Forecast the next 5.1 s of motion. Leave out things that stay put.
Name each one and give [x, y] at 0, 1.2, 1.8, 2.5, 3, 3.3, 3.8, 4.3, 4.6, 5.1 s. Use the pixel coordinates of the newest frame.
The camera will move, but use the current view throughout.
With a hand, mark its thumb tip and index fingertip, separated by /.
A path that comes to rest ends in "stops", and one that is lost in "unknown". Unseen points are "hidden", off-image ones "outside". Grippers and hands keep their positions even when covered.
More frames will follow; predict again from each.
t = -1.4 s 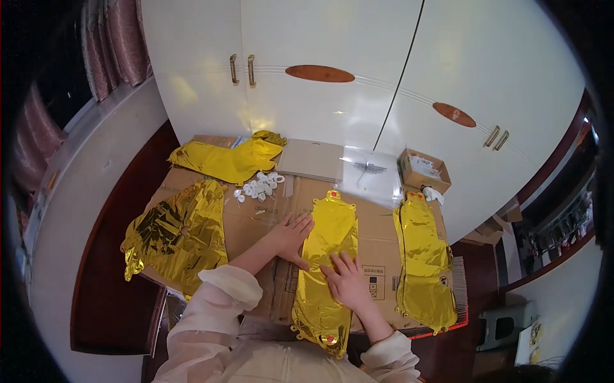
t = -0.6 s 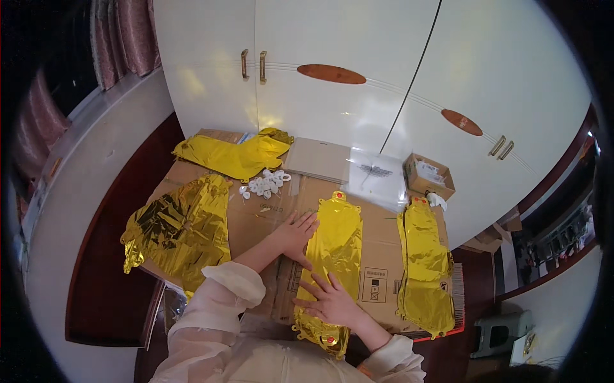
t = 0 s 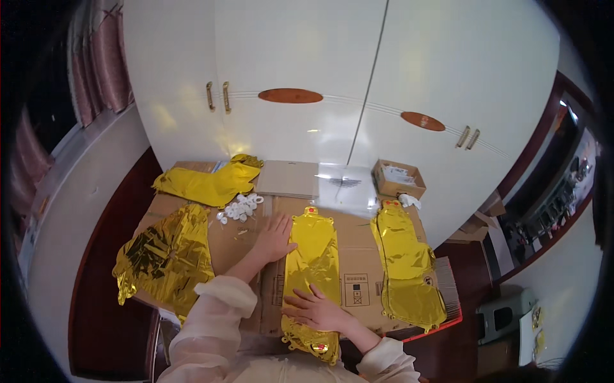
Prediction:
left hand: [297, 247]/[290, 220] [310, 312]/[318, 282] [310, 312]/[320, 283] [307, 312]/[316, 284] [306, 313]/[315, 284] [306, 313]/[315, 283] [306, 313]/[309, 276] [305, 313]/[310, 279] [305, 314]/[310, 278] [316, 313]/[321, 282]
right hand: [297, 321]/[285, 308] [330, 263]/[334, 242] [328, 246]/[331, 227] [317, 243]/[313, 231] [323, 274]/[315, 260] [327, 292]/[321, 275] [321, 296]/[316, 280] [337, 307]/[329, 293] stops

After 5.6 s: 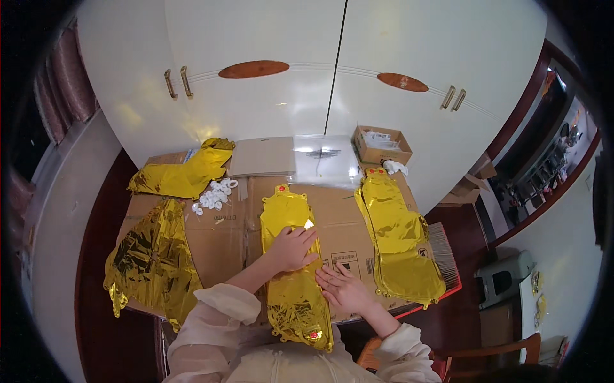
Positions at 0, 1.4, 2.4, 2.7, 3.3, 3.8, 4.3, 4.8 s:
left hand: [314, 256]/[316, 233] [314, 236]/[312, 212] [314, 254]/[310, 207] [313, 254]/[310, 207] [313, 255]/[310, 207] [316, 246]/[309, 204] [270, 328]/[277, 288] [250, 183]/[250, 177]
right hand: [323, 293]/[318, 278] [324, 292]/[317, 276] [333, 258]/[318, 253] [341, 279]/[321, 275] [348, 299]/[325, 294] [349, 306]/[327, 301] [338, 330]/[317, 303] [345, 301]/[342, 279]

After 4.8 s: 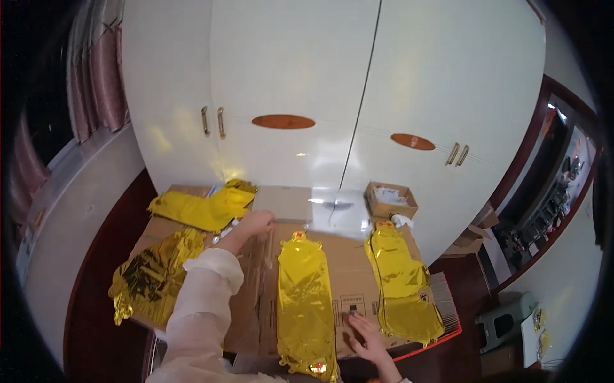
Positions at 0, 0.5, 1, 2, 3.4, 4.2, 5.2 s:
long gold foil balloon: [305, 304] [305, 304] [305, 304] [305, 304] [309, 323] [307, 289] [304, 285]
grey cardboard sheet with hang slot: [283, 203] [286, 203] [293, 207] [307, 290] stops
left hand: [271, 226]/[271, 221] [272, 218]/[275, 204] [261, 219]/[261, 216] [294, 307]/[309, 297] [296, 312]/[310, 301] [290, 306]/[300, 295] [314, 343]/[322, 315]
right hand: [351, 339]/[350, 320] [348, 341]/[347, 325] [352, 334]/[355, 317] [332, 296]/[343, 273] [338, 361]/[318, 351] [320, 283]/[321, 276] [321, 282]/[331, 259]

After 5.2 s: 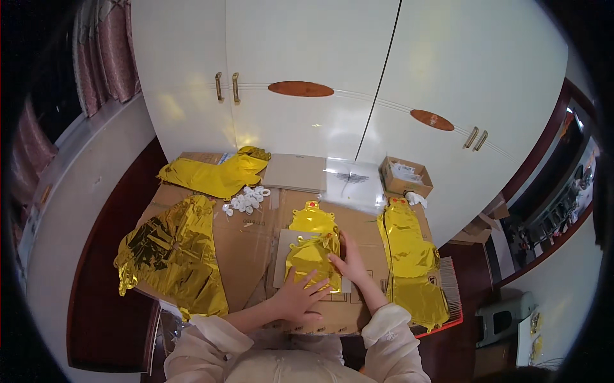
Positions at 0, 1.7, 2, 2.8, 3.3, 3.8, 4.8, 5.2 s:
long gold foil balloon: [313, 257] [313, 256] [314, 254] [313, 253] [312, 252] [315, 270] [311, 281] [309, 279]
grey cardboard sheet with hang slot: [312, 261] [312, 261] [312, 261] [312, 261] [312, 260] [313, 279] [377, 254] [381, 254]
right hand: [330, 254]/[341, 231] [328, 270]/[321, 255] [329, 249]/[325, 234] [334, 273]/[343, 237] [331, 228]/[339, 215] [345, 242]/[342, 240] [414, 247]/[415, 242] [352, 309]/[341, 294]

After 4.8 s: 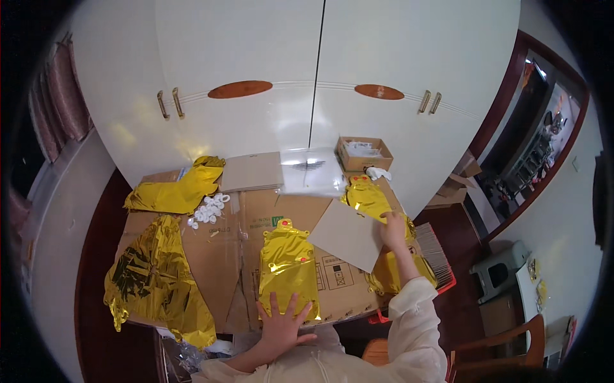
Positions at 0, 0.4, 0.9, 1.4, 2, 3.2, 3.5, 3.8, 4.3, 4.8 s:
right hand: [384, 221]/[385, 216] [334, 296]/[319, 283] [331, 303]/[318, 292] [323, 305]/[312, 296] [322, 302]/[311, 292] [317, 290]/[312, 279] [318, 285]/[312, 273] [320, 282]/[314, 270] [314, 261]/[306, 246] [316, 288]/[313, 261]

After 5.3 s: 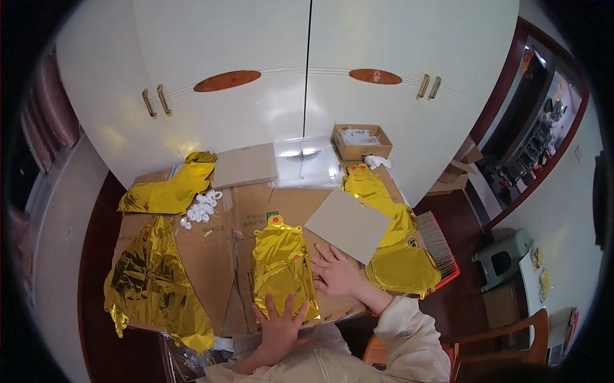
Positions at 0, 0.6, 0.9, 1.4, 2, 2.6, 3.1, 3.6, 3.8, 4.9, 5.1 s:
long gold foil balloon: [283, 272] [279, 277] [275, 277] [262, 284] [256, 267] stops
grey cardboard sheet with hang slot: [348, 225] [347, 219] [349, 220] [323, 232] [289, 334] [289, 318] [291, 311] [291, 311] [290, 310] [289, 300] [285, 301]
left hand: [310, 341]/[307, 305] [312, 338]/[309, 303] [321, 336]/[310, 300] [311, 332]/[288, 299] [258, 323]/[249, 301] [262, 308]/[256, 293] [266, 302]/[266, 285] [266, 299]/[264, 277] [262, 288]/[262, 267] [298, 330]/[287, 301] [300, 341]/[295, 306]
right hand: [315, 283]/[309, 263] [334, 241]/[332, 214] [341, 240]/[331, 222] [352, 252]/[338, 235] [318, 365]/[295, 360] [316, 350]/[298, 343] [296, 321]/[287, 301] [288, 314]/[279, 293] [287, 314]/[279, 294] [290, 299]/[277, 281] [294, 284]/[283, 267]

